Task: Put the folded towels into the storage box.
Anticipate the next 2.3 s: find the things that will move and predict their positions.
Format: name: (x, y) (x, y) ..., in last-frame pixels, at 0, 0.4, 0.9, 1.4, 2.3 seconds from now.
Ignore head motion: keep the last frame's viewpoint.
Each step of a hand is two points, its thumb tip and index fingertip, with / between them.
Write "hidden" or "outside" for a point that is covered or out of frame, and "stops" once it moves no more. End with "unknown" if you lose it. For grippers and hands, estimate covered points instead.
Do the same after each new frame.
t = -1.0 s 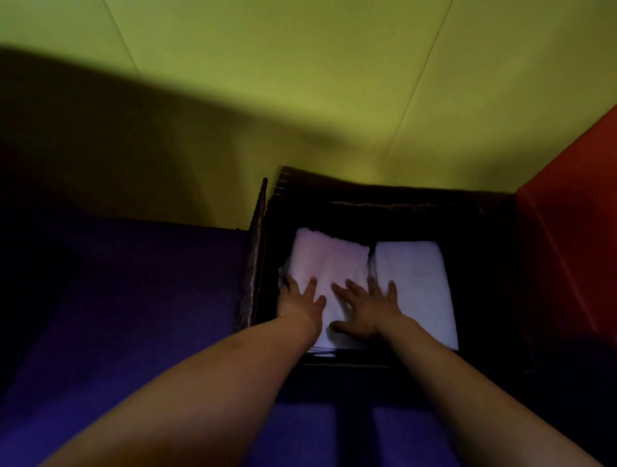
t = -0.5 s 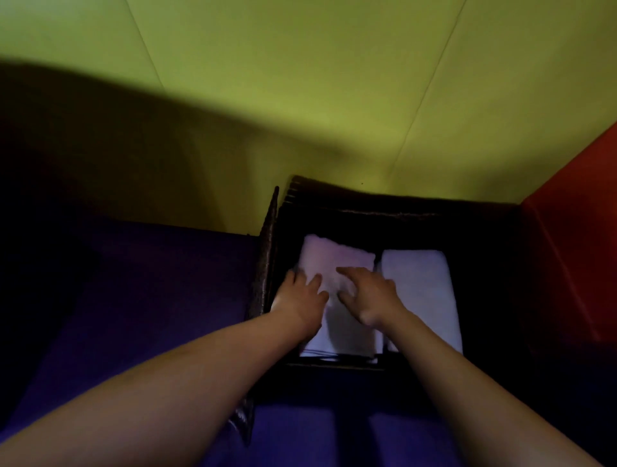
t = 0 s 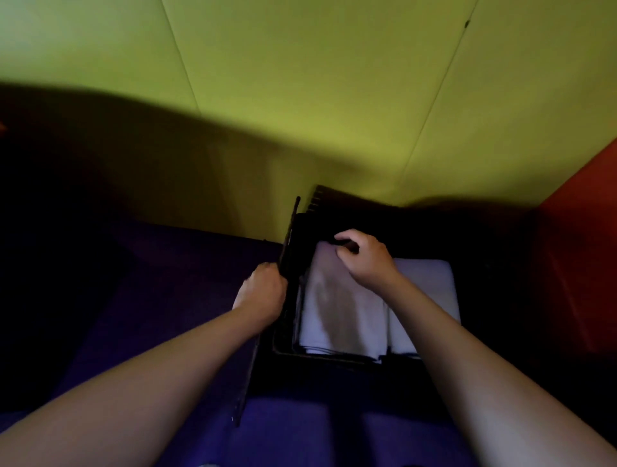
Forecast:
dark brown woven box lid: (271, 300) (276, 289) (352, 288) (399, 294) (395, 286)
left hand: (279, 276)/(277, 278) (289, 312)/(289, 278) (368, 352)/(373, 309) (302, 287)/(284, 259) (310, 286)/(297, 256)
right hand: (338, 249)/(334, 239) (412, 206)/(390, 218) (466, 288)/(466, 279) (514, 317)/(522, 314) (492, 311)/(519, 302)

